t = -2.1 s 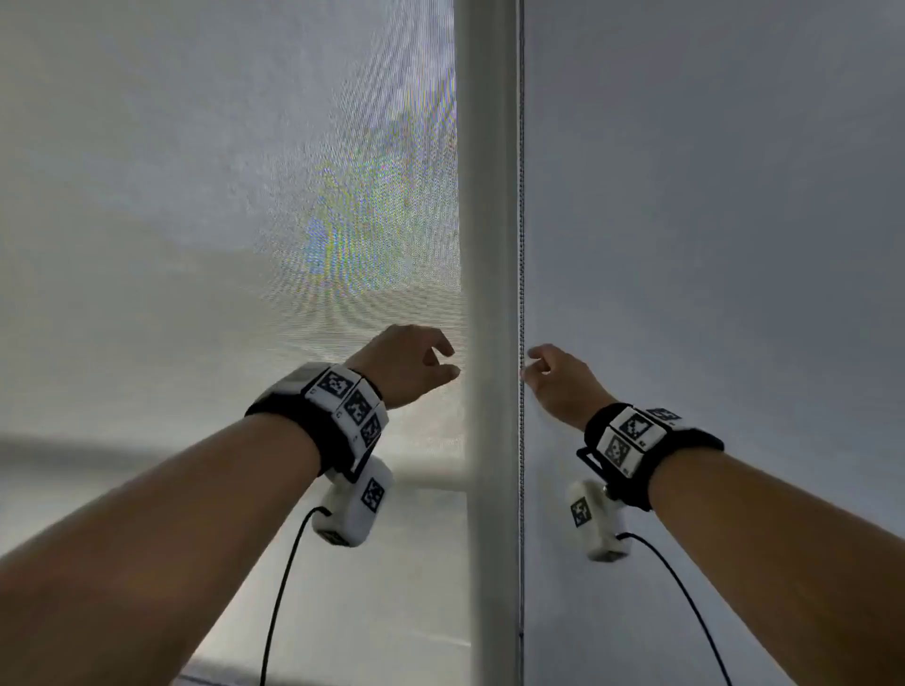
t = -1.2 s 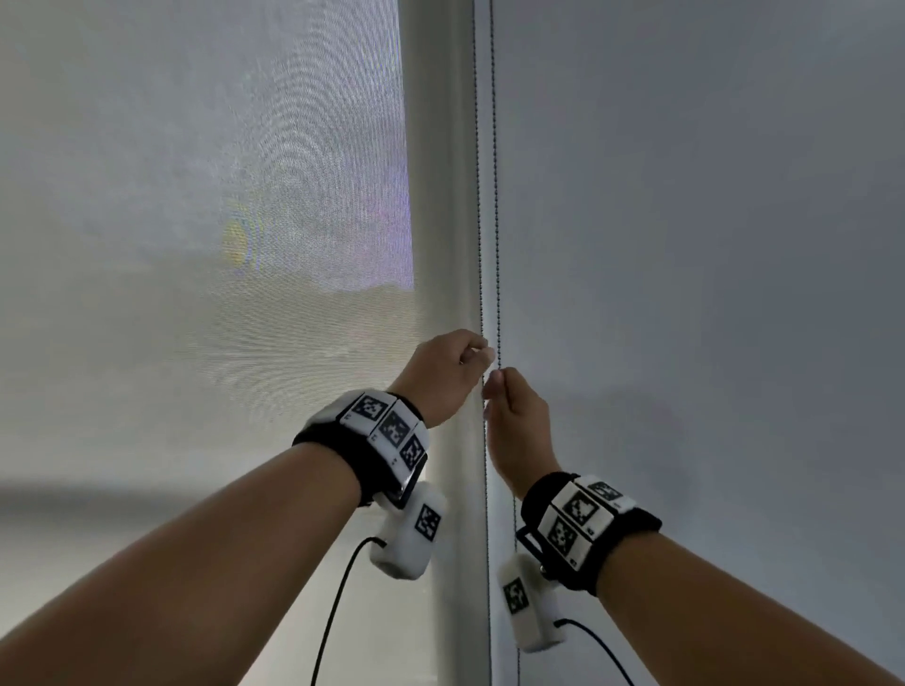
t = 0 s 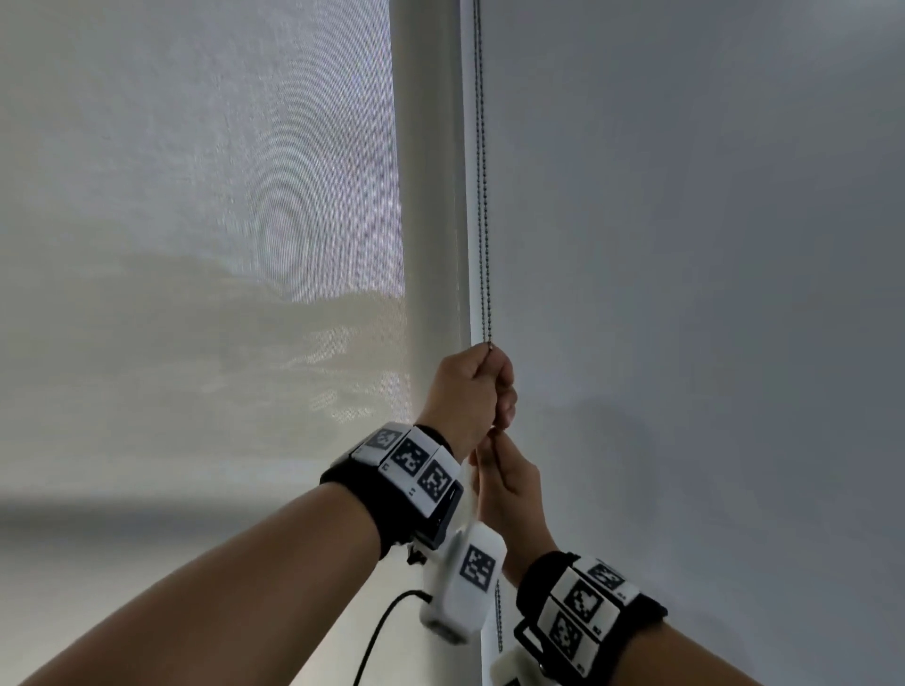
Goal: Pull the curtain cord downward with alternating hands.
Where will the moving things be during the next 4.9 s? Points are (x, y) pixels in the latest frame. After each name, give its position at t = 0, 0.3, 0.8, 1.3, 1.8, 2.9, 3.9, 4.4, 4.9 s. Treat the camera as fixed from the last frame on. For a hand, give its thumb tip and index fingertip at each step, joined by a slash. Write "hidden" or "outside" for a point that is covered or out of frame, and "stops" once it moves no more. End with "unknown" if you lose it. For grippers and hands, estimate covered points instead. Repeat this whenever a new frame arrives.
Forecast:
metal bead chain cord: (489, 354) (487, 366) (488, 363) (504, 368) (510, 334) (500, 263) (524, 278) (548, 269) (533, 259)
beige roller blind: (235, 339) (240, 338) (232, 341) (228, 343) (227, 312) (206, 245) (183, 228) (197, 223) (199, 206)
left hand: (494, 365)/(508, 382) (483, 394)/(499, 407) (487, 437)/(506, 439) (519, 516)/(518, 536) (488, 376)/(515, 386) (501, 255)/(520, 277) (531, 322)/(538, 367) (538, 318)/(567, 329) (527, 174)/(558, 182)
right hand: (481, 439)/(472, 471) (479, 464)/(461, 485) (489, 247)/(453, 264) (492, 238)/(494, 281) (503, 274)/(507, 320) (508, 370)/(480, 411) (511, 157)/(512, 162) (543, 238)/(562, 251) (514, 317)/(531, 352)

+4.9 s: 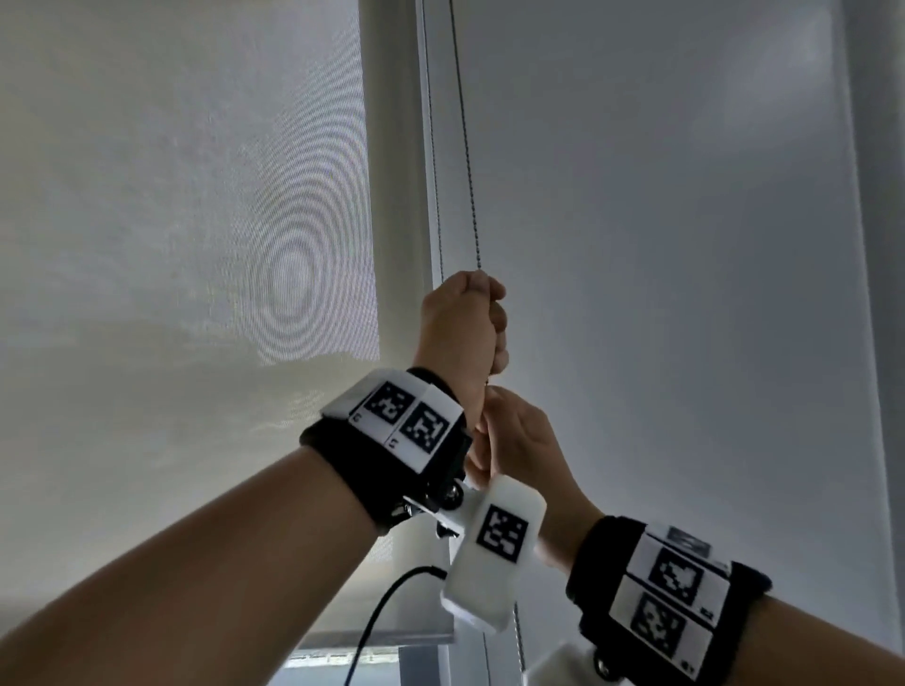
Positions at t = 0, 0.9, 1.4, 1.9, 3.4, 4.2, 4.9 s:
metal bead chain cord: (488, 354) (480, 335) (494, 348) (505, 364) (513, 468) (502, 436) (505, 411)
beige roller blind: (215, 322) (194, 301) (208, 262) (217, 262) (250, 269) (248, 211) (223, 161)
left hand: (480, 287)/(504, 296) (486, 367)/(501, 381) (523, 491)/(530, 519) (475, 302)/(518, 307) (529, 523)/(544, 559) (502, 348)/(522, 366) (524, 475)/(531, 496)
right hand: (475, 400)/(490, 431) (473, 195)/(437, 219) (492, 360)/(483, 371) (502, 373)/(494, 409) (506, 361)/(502, 392) (506, 482)/(514, 537) (499, 252)/(463, 276)

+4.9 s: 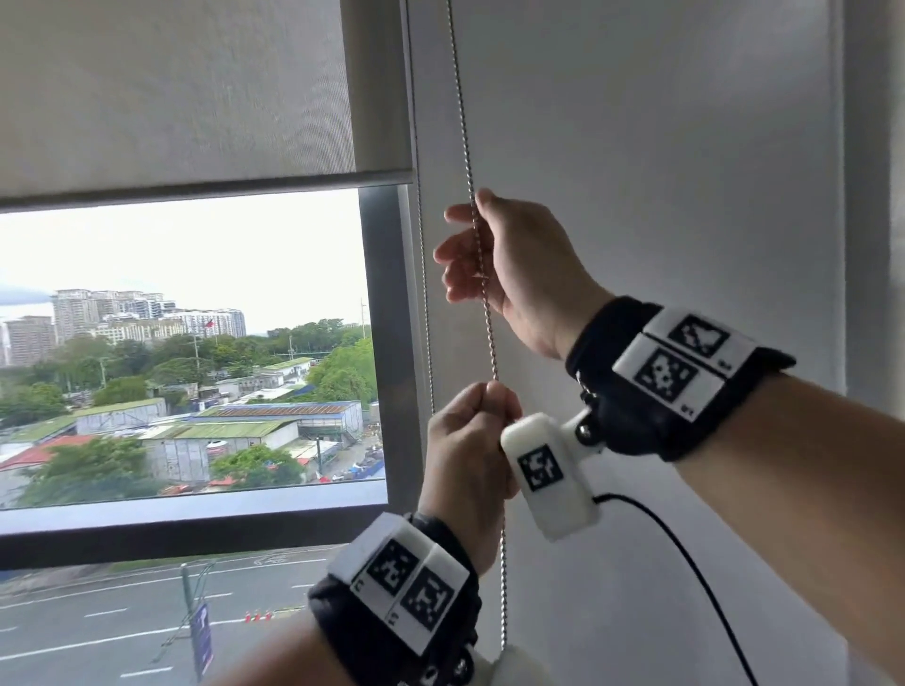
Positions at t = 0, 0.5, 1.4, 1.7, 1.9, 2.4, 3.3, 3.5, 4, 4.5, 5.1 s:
metal bead chain cord: (491, 354) (504, 415) (475, 289) (471, 332) (481, 348) (496, 353) (471, 361) (465, 377) (482, 346) (486, 364) (461, 389)
beige roller blind: (202, 99) (222, 128) outside (197, 7) (49, 9) hidden hidden hidden hidden hidden hidden
left hand: (509, 413)/(514, 428) (536, 509)/(531, 535) (476, 319)/(496, 332) (474, 353)/(490, 381) (489, 396)/(501, 430) (519, 444)/(545, 452) (464, 298)/(479, 322) (460, 309)/(475, 338) (511, 458)/(502, 480) (456, 308)/(482, 318) (455, 303)/(473, 329)
right hand: (485, 199)/(449, 224) (492, 270)/(486, 297) (498, 400)/(493, 460) (502, 257)/(462, 281) (470, 218)/(434, 248) (493, 296)/(492, 334) (479, 410)/(466, 470) (494, 334)/(459, 364) (470, 219)/(450, 244) (480, 263)/(472, 295) (461, 388)/(472, 427)

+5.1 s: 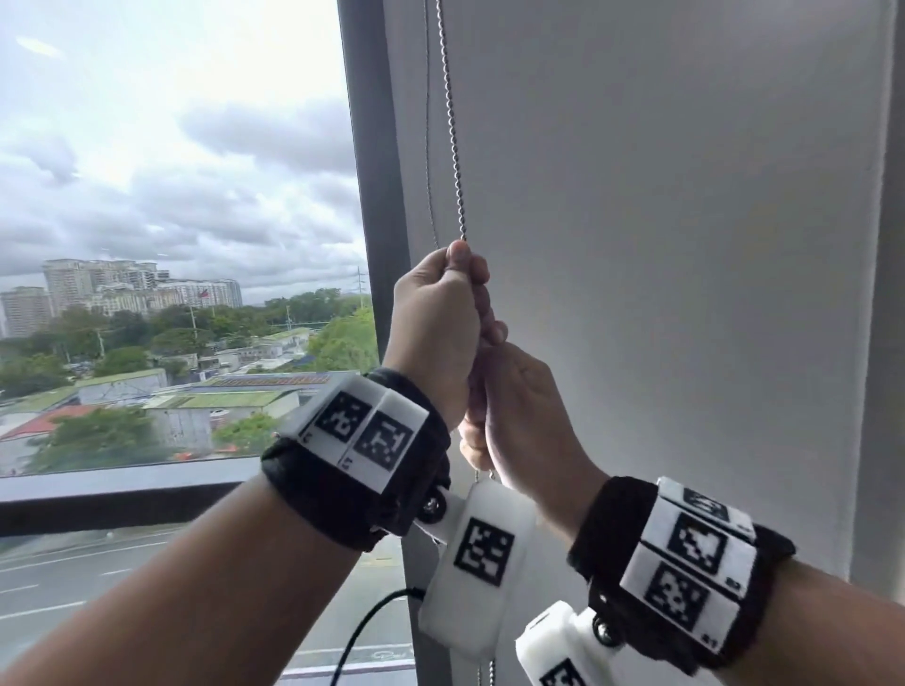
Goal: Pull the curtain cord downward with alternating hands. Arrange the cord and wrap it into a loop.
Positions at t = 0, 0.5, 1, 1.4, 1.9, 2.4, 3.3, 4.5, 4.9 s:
metal bead chain cord: (474, 347) (453, 397) (470, 296) (486, 335) (500, 475) (484, 389) (459, 315) (486, 346) (489, 320)
left hand: (466, 252)/(487, 280) (443, 314)/(463, 332) (473, 341)/(489, 385) (498, 429)/(526, 470) (479, 310)/(524, 325) (484, 411)/(502, 439) (491, 485)/(510, 465) (453, 306)/(471, 312) (456, 334)/(445, 329)
right hand: (473, 346)/(488, 387) (505, 316)/(478, 350) (463, 151)/(453, 164) (479, 255)/(476, 280) (486, 352)/(471, 392) (489, 428)/(448, 433) (453, 190)/(425, 212) (488, 324)/(468, 350) (491, 337)/(472, 353)

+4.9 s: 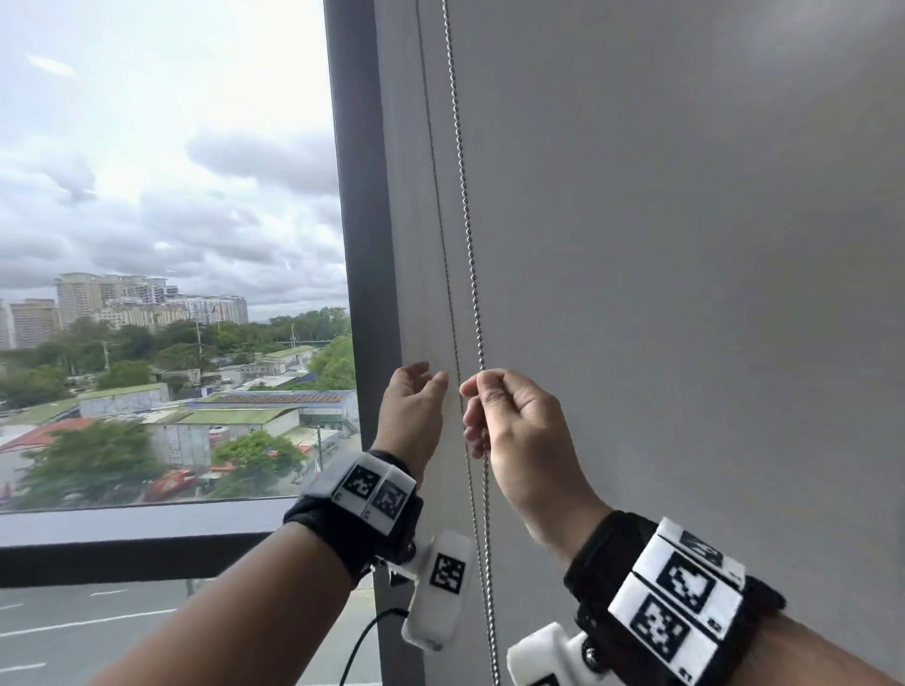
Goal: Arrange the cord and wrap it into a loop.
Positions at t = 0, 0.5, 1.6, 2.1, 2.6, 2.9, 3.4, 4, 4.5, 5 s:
metal bead chain cord: (481, 361) (473, 351) (436, 372) (443, 365) (452, 382) (457, 381) (457, 375) (445, 368) (456, 371) (466, 371)
left hand: (444, 371)/(433, 364) (465, 356)/(485, 359) (448, 389)/(480, 399) (436, 378)/(460, 389) (450, 388)/(460, 402) (464, 383)/(461, 395) (473, 383)/(461, 409) (457, 368)/(453, 377) (462, 354)/(456, 362) (470, 360)/(450, 345)
right hand: (483, 380)/(459, 401) (478, 380)/(464, 374) (433, 335)/(422, 357) (427, 352)/(417, 374) (428, 363)/(424, 380) (428, 360)/(425, 374) (426, 355)/(431, 351) (469, 397)/(465, 356) (467, 380)/(459, 344) (470, 365)/(469, 335)

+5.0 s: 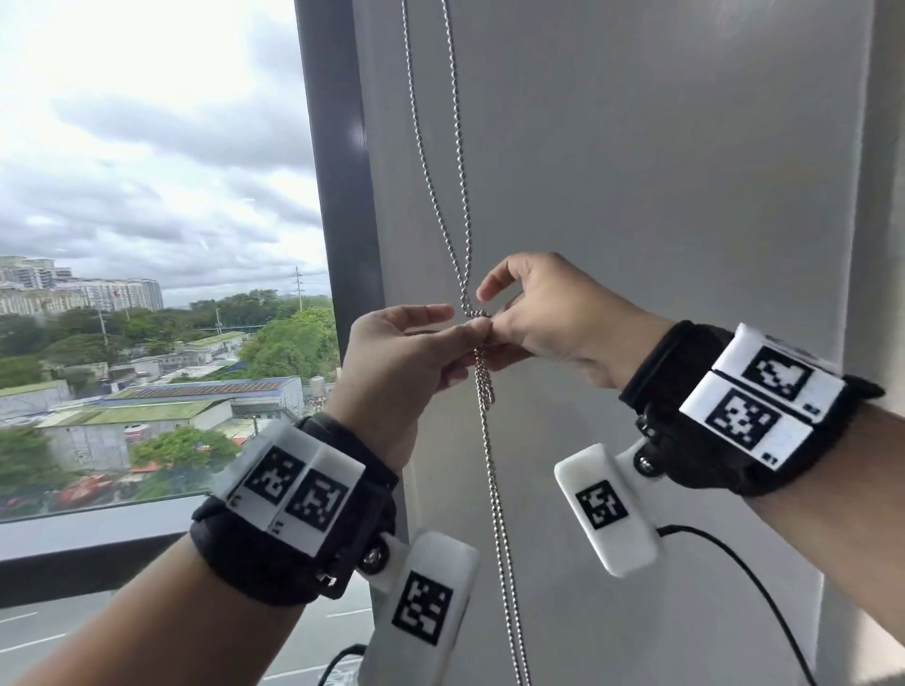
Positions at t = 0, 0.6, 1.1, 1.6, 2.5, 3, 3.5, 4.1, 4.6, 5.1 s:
metal bead chain cord: (478, 337) (474, 337) (467, 326) (460, 363) (476, 329) (451, 384) (449, 382) (450, 379) (459, 365) (454, 349)
left hand: (489, 323)/(459, 311) (464, 335)/(464, 333) (454, 337)/(449, 348) (429, 341)/(452, 346) (449, 342)/(465, 347) (436, 346)/(448, 353) (429, 321)/(451, 335) (420, 326)/(435, 335) (433, 321)/(448, 312) (439, 333)/(446, 299)
right hand: (480, 331)/(478, 299) (482, 306)/(480, 284) (526, 257)/(508, 258) (534, 402)/(556, 379) (526, 189)/(539, 205) (544, 191)/(567, 181) (532, 434)/(541, 429) (481, 475)/(486, 472) (458, 389)/(456, 404) (453, 351)/(462, 337)

